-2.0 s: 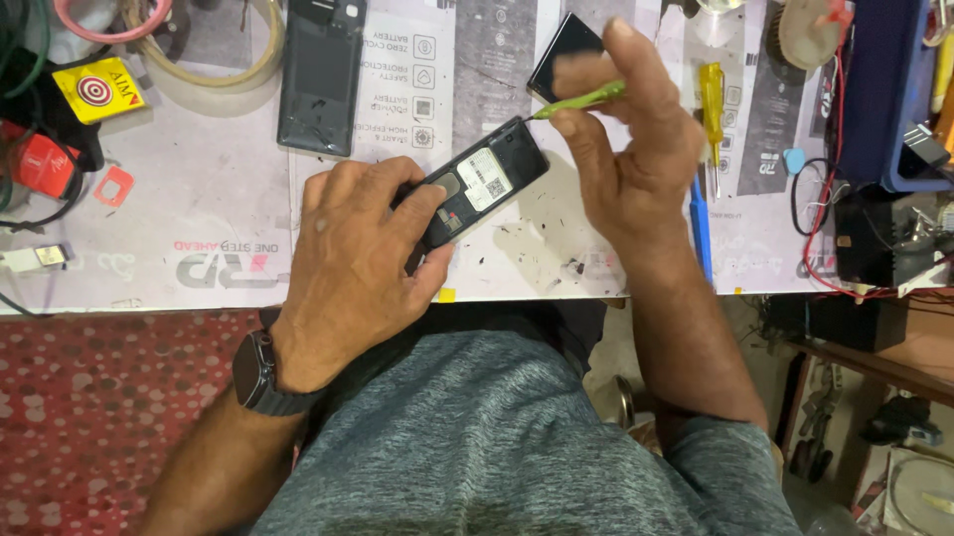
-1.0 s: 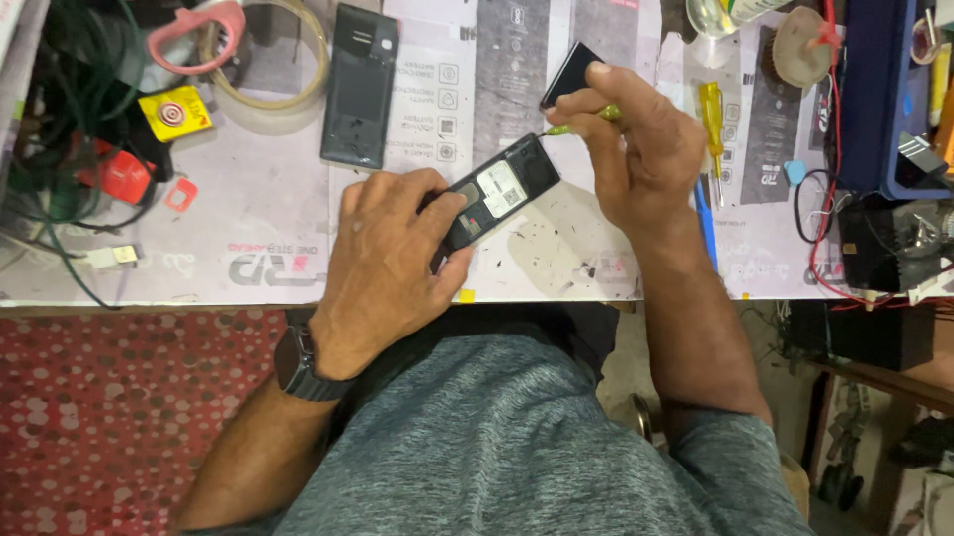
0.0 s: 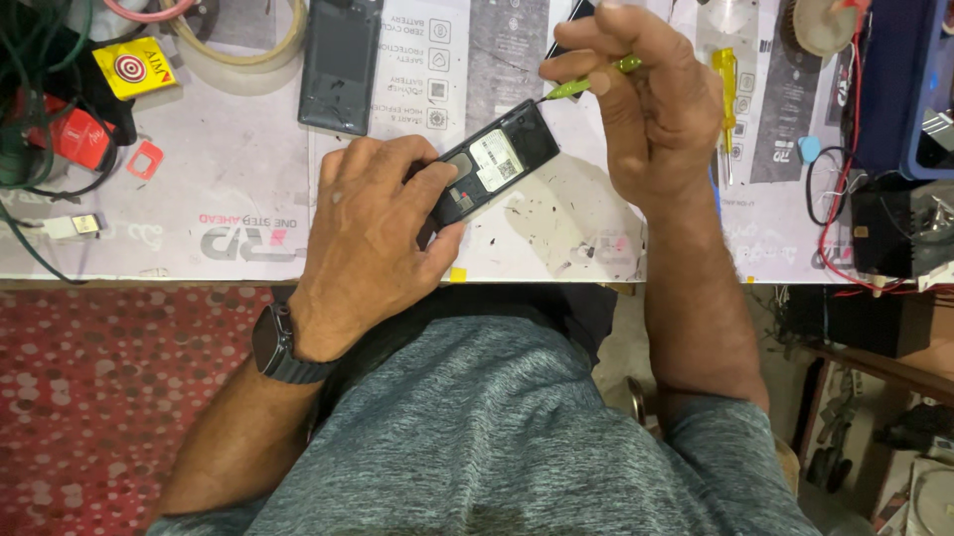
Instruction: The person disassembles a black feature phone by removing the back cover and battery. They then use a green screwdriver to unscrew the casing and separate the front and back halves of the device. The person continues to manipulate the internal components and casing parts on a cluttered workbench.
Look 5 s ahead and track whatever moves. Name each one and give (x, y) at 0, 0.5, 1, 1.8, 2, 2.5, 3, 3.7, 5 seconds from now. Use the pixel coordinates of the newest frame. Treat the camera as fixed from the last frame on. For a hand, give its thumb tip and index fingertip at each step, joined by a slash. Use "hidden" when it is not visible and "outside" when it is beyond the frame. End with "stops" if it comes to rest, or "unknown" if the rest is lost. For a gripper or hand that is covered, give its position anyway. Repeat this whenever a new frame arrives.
green precision screwdriver: (593, 80) (596, 85) (592, 81) (590, 77) (595, 76) (594, 72) (588, 75) (628, 55) (414, 94)
black feature phone body: (487, 165) (489, 165) (487, 165) (489, 160) (487, 161) (489, 162) (487, 162) (485, 176) (462, 171)
left hand: (455, 229)/(455, 169) (456, 229)/(455, 169) (456, 229)/(454, 168) (456, 226)/(454, 165) (455, 226)/(453, 164) (454, 227)/(453, 166) (455, 226)/(454, 167) (458, 258)/(422, 198) (364, 171)/(330, 138)
right hand: (593, 68)/(609, 11) (588, 70)/(602, 26) (584, 60)/(608, 6) (584, 57)/(607, 2) (590, 53)/(616, 2) (583, 56)/(604, 2) (583, 61)/(613, 7) (606, 33)/outside (396, 94)/outside

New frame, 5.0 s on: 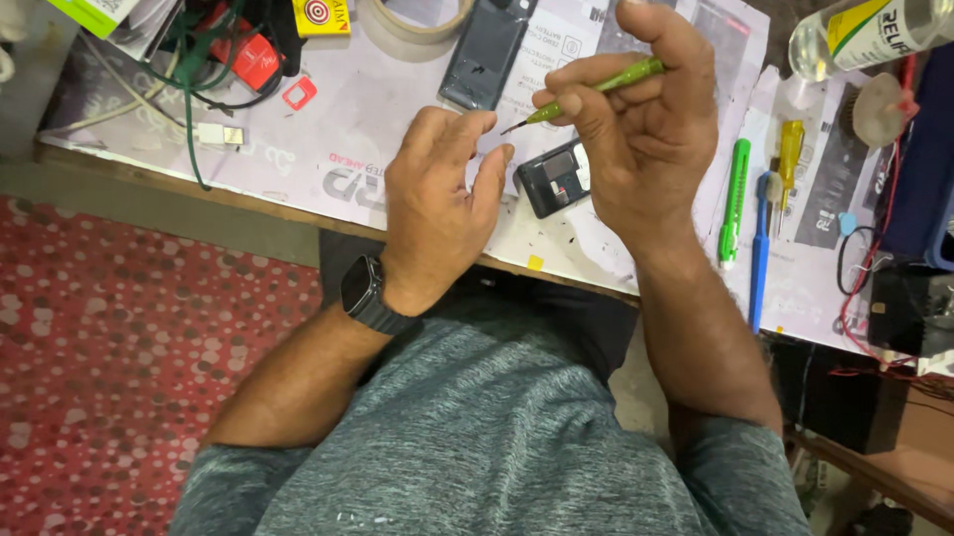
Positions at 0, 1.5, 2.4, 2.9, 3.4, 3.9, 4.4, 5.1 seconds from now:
green precision screwdriver: (587, 92) (618, 110) (604, 123) (642, 133) (604, 130) (601, 121) (590, 134) (592, 133)
left hand: (503, 151)/(491, 117) (505, 153)/(498, 150) (526, 156)/(521, 154) (528, 151)/(515, 150) (511, 156)/(484, 156) (508, 152)/(485, 152) (514, 150)/(482, 157) (510, 154)/(487, 164)
right hand: (565, 91)/(630, 19) (607, 104)/(673, 38) (581, 136)/(646, 53) (609, 139)/(722, 59) (579, 128)/(677, 48) (569, 120)/(667, 41) (558, 133)/(656, 65) (563, 136)/(649, 72)

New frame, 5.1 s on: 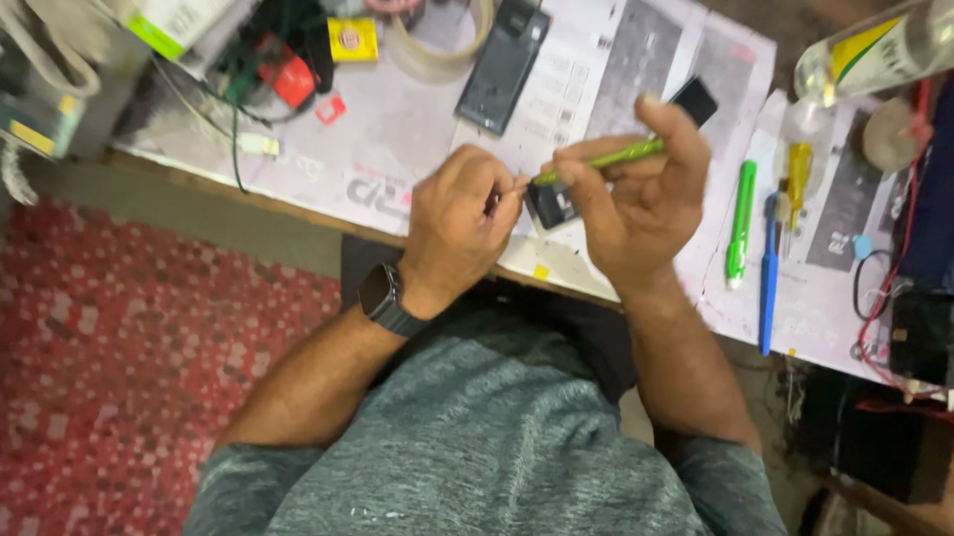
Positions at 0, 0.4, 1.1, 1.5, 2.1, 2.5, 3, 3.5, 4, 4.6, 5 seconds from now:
green precision screwdriver: (596, 164) (639, 171) (740, 183) (713, 193) (706, 184) (702, 180) (704, 181) (698, 192) (690, 198) (688, 189) (686, 181)
black feature phone body: (568, 198) (568, 198) (569, 183) (552, 187) (551, 187) (553, 187) (566, 194) (567, 198) (567, 205) (561, 201) (560, 193)
left hand: (521, 182)/(499, 191) (560, 187)/(542, 190) (599, 213)/(597, 159) (536, 240)/(548, 185) (536, 240)/(548, 183) (537, 239)/(550, 182) (538, 250)/(554, 192) (542, 252)/(556, 197) (541, 257)/(555, 204) (537, 251)/(551, 199) (535, 247)/(546, 190)
right hand: (570, 166)/(648, 110) (617, 169)/(711, 117) (716, 170)/(810, 152) (685, 182)/(778, 164) (672, 176)/(763, 152) (671, 173)/(756, 146) (668, 171)/(719, 138) (677, 181)/(719, 150) (685, 186)/(722, 149) (688, 174)/(730, 136) (686, 170)/(709, 137)

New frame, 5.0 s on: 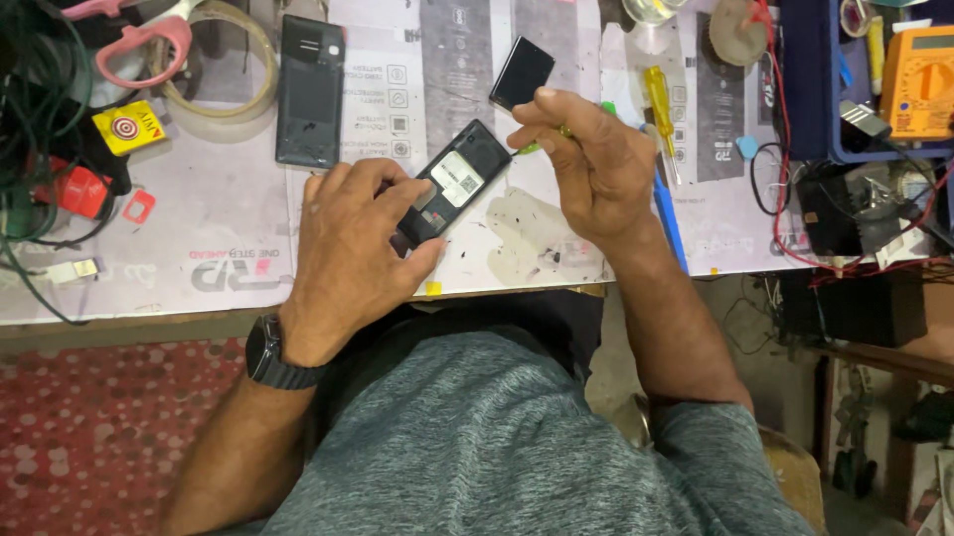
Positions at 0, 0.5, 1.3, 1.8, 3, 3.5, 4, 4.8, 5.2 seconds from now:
green precision screwdriver: (546, 140) (558, 144) (566, 155) (566, 140) (535, 93) (534, 88) (532, 93) (538, 71) (575, 119)
black feature phone body: (450, 183) (462, 191) (471, 191) (469, 184) (460, 183) (458, 182) (458, 183) (460, 179) (453, 177)
left hand: (435, 248)/(423, 190) (439, 251)/(432, 196) (443, 261)/(436, 205) (437, 254)/(427, 200) (437, 245)/(427, 188) (435, 245)/(428, 189) (435, 245)/(426, 190) (441, 242)/(430, 186) (436, 240)/(422, 184)
right hand: (546, 127)/(545, 90) (552, 131)/(567, 88) (558, 145)/(573, 104) (560, 127)/(576, 91) (523, 85)/(554, 31) (522, 81)/(549, 31) (513, 85)/(542, 37) (524, 70)/(552, 32) (565, 115)/(609, 55)

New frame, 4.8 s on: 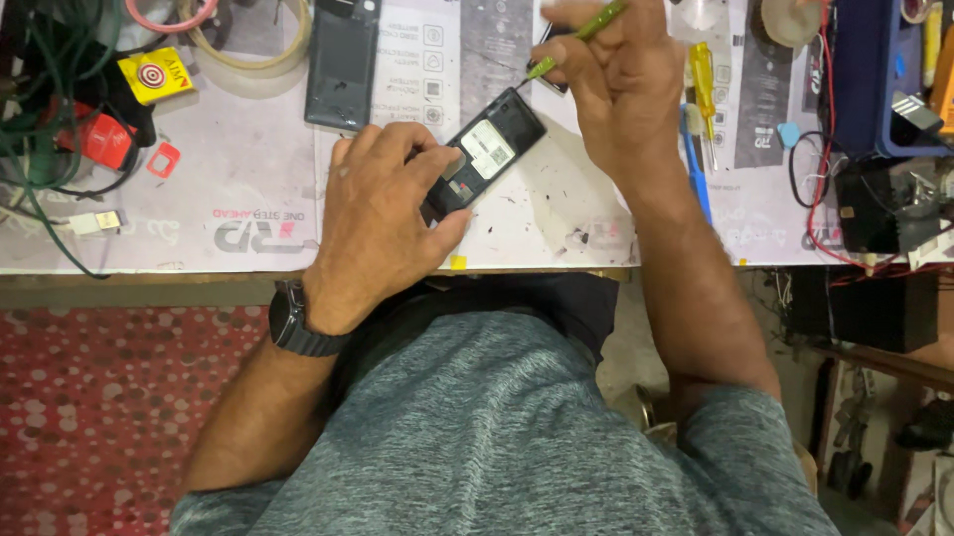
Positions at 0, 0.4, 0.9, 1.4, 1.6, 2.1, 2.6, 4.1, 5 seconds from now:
green precision screwdriver: (574, 39) (611, 92) (537, 52) (353, 9) (350, 15) (350, 7) (354, 7) (437, 71) (451, 83)
left hand: (462, 218)/(454, 158) (456, 215)/(445, 155) (415, 202)/(376, 178) (285, 165)/(257, 149) (297, 165)/(254, 144) (301, 158)/(254, 142) (304, 155)/(260, 139) (376, 131)/(370, 128) (392, 143)/(381, 144)
right hand: (558, 38)/outside (600, 88)/(655, 24) (519, 54)/outside (333, 10)/outside (339, 14)/outside (337, 13)/outside (335, 0)/outside (428, 70)/outside (443, 81)/outside

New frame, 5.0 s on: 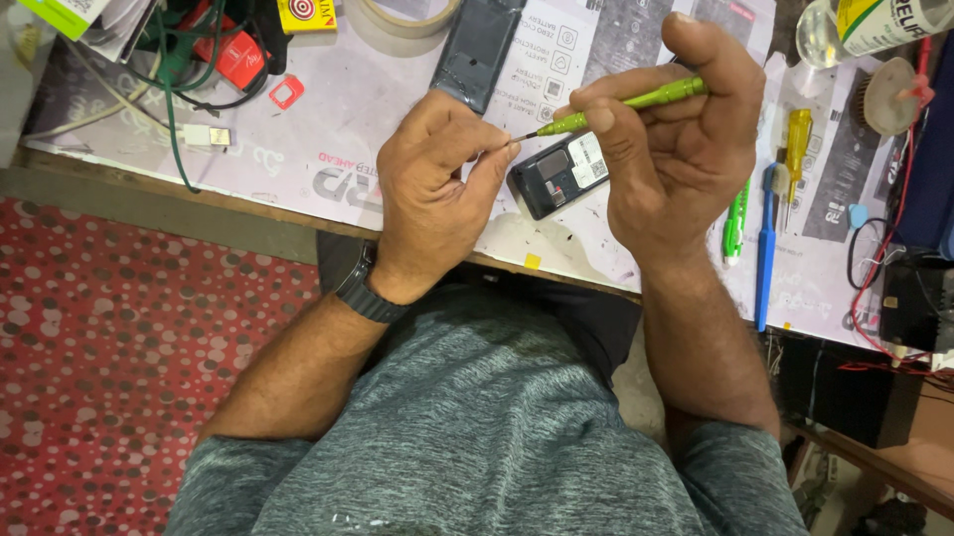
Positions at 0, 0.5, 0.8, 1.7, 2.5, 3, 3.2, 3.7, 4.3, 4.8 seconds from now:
green precision screwdriver: (614, 109) (610, 116) (607, 116) (590, 178) (556, 170) (543, 170) (550, 172) hidden hidden hidden
left hand: (515, 144)/(509, 143) (514, 149)/(504, 153) (513, 157)/(499, 137) (531, 237)/(494, 175) (530, 232)/(497, 176) (531, 224)/(509, 165) (529, 230)/(512, 173) (537, 233)/(519, 178) stops
right hand: (599, 103)/(679, 31) (592, 106)/(668, 34) (595, 108)/(672, 39) (576, 175)/(630, 132) (524, 183)/(561, 121) (533, 166)/(555, 130) (535, 172)/(557, 129) (534, 183)/(543, 129) (545, 177)/(551, 131) (538, 177)/(541, 128)

